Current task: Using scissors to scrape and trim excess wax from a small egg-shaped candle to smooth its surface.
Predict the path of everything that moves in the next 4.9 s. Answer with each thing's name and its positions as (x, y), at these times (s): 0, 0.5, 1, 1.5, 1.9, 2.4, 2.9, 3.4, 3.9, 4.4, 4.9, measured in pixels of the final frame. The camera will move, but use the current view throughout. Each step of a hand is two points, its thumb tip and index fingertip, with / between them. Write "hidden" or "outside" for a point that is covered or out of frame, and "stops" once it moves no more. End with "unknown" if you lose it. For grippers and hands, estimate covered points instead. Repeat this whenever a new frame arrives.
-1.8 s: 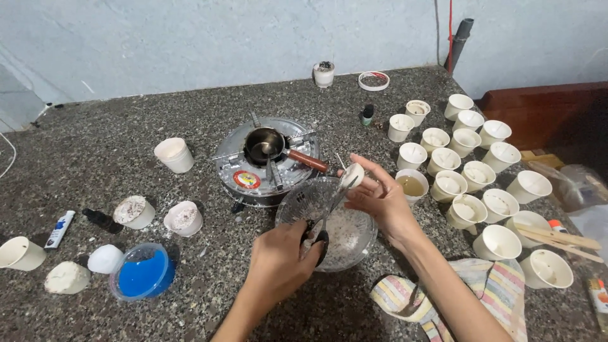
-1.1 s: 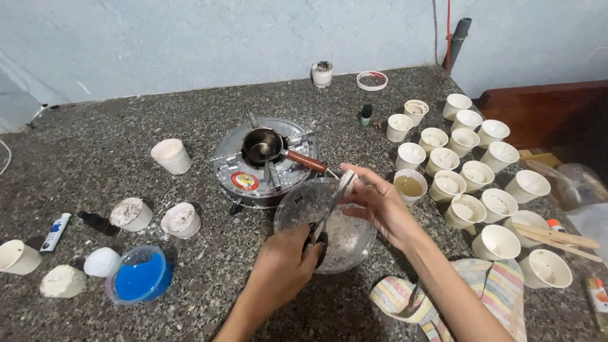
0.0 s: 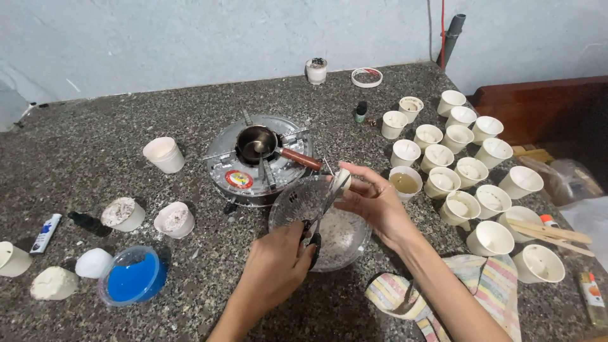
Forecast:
small white egg-shaped candle: (342, 180) (347, 175) (341, 179) (343, 179) (343, 178) (342, 182) (347, 183) (360, 176) (350, 183) (351, 188) (353, 188)
left hand: (311, 247)/(301, 248) (308, 245)/(300, 249) (313, 244)/(300, 243) (306, 244)/(298, 251) (310, 243)/(300, 227) (319, 250)/(301, 241) (310, 249)/(307, 250) (315, 247)/(309, 253) (313, 246)/(305, 250) (309, 246)/(303, 248) (310, 248)/(302, 243)
right hand: (343, 203)/(341, 165) (344, 191)/(347, 161) (338, 198)/(342, 163) (338, 196)/(344, 163) (341, 195)/(345, 160) (350, 193)/(344, 169) (345, 193)/(343, 187) (362, 175)/(356, 171) (345, 204)/(336, 166) (341, 201)/(329, 185) (345, 200)/(331, 174)

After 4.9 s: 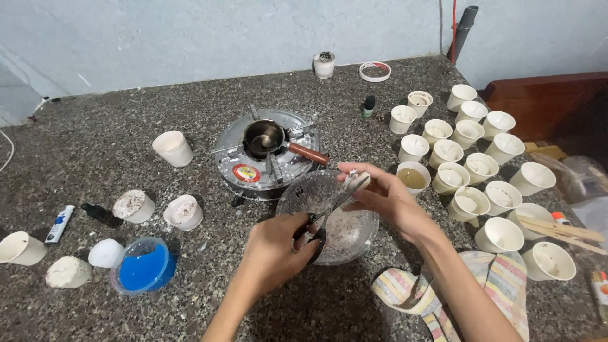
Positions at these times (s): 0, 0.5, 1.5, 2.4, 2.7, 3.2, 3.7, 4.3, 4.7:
small white egg-shaped candle: (360, 181) (358, 190) (360, 190) (353, 197) (357, 193) (362, 186) (353, 194) (367, 187) (363, 189)
left hand: (316, 241)/(309, 236) (324, 244)/(314, 244) (320, 244)/(314, 245) (322, 248)/(310, 241) (315, 241)/(311, 243) (310, 239)/(305, 238) (321, 244)/(312, 241) (327, 243)/(315, 249) (326, 246)/(314, 250)
right hand: (351, 193)/(338, 167) (342, 204)/(344, 189) (336, 199)/(352, 189) (335, 205)/(351, 191) (341, 202)/(362, 184) (339, 198)/(348, 191) (354, 189)/(352, 198) (365, 187)/(360, 196) (363, 191)/(356, 191)

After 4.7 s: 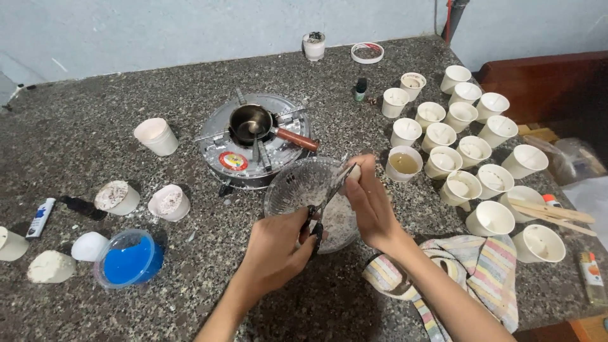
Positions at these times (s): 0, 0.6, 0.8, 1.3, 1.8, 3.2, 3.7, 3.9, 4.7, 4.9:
right hand: (351, 178)/(345, 177) (345, 185)/(342, 183) (347, 187)/(350, 200) (351, 176)/(342, 178) (355, 179)/(346, 181) (369, 168)/(353, 197) (356, 169)/(350, 188) (361, 165)/(344, 184) (362, 167)/(347, 174) (364, 168)/(353, 179)

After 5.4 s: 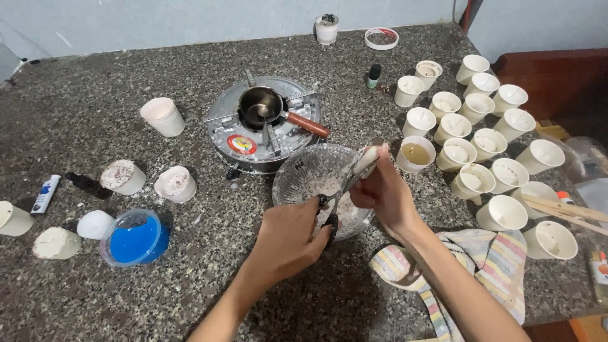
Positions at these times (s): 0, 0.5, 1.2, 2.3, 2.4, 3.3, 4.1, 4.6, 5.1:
small white egg-shaped candle: (368, 161) (368, 161) (369, 161) (375, 157) (375, 157) (365, 163) (377, 156) (378, 154) (364, 164)
left hand: (331, 225)/(314, 221) (329, 224)/(316, 221) (329, 224)/(322, 211) (331, 225)/(319, 223) (330, 224)/(319, 221) (331, 225)/(316, 222) (330, 220)/(315, 221) stops
right hand: (384, 148)/(362, 177) (381, 149)/(364, 182) (387, 147)/(349, 155) (389, 146)/(368, 156) (390, 146)/(368, 158) (382, 151)/(358, 169) (395, 143)/(371, 162) (397, 143)/(375, 167) (382, 150)/(359, 165)

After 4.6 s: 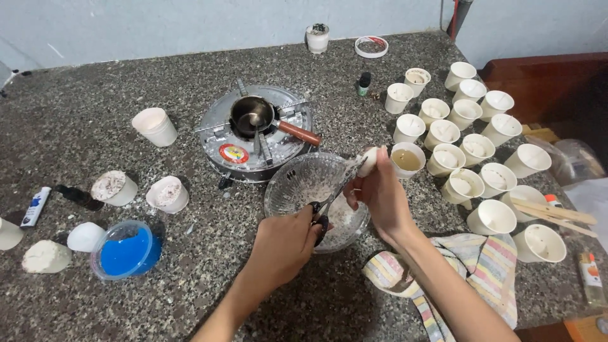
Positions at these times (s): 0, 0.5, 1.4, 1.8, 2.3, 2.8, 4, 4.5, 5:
small white egg-shaped candle: (368, 161) (354, 171) (362, 164) (356, 171) (365, 164) (372, 159) (356, 173) (359, 167) (366, 179)
right hand: (385, 150)/(365, 175) (371, 158)/(349, 173) (372, 161)/(353, 183) (361, 165)/(351, 167) (368, 166)/(354, 180) (379, 157)/(365, 159) (374, 157)/(349, 174) (376, 155)/(343, 168) (382, 150)/(352, 175)

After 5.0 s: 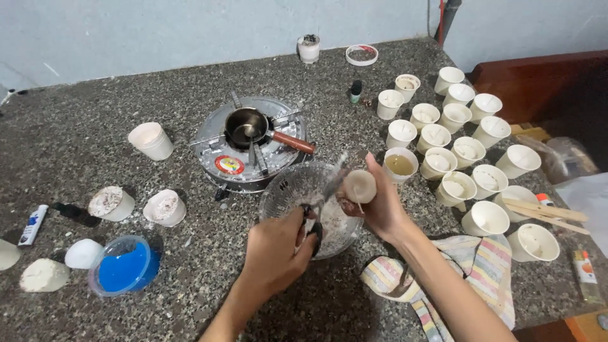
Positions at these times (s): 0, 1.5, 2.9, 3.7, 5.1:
black-handled scissors: (320, 202) (308, 197) (328, 213) (322, 209) (319, 208)
small white egg-shaped candle: (359, 186) (357, 179) (347, 188) (343, 184) (353, 174)
left hand: (314, 235)/(303, 229) (304, 223)/(290, 226) (322, 244)/(305, 236) (317, 242)/(299, 233) (308, 233)/(299, 236)
right hand: (373, 157)/(345, 183) (363, 153)/(329, 180) (354, 164)/(333, 186) (355, 162)/(339, 197) (367, 160)/(352, 188)

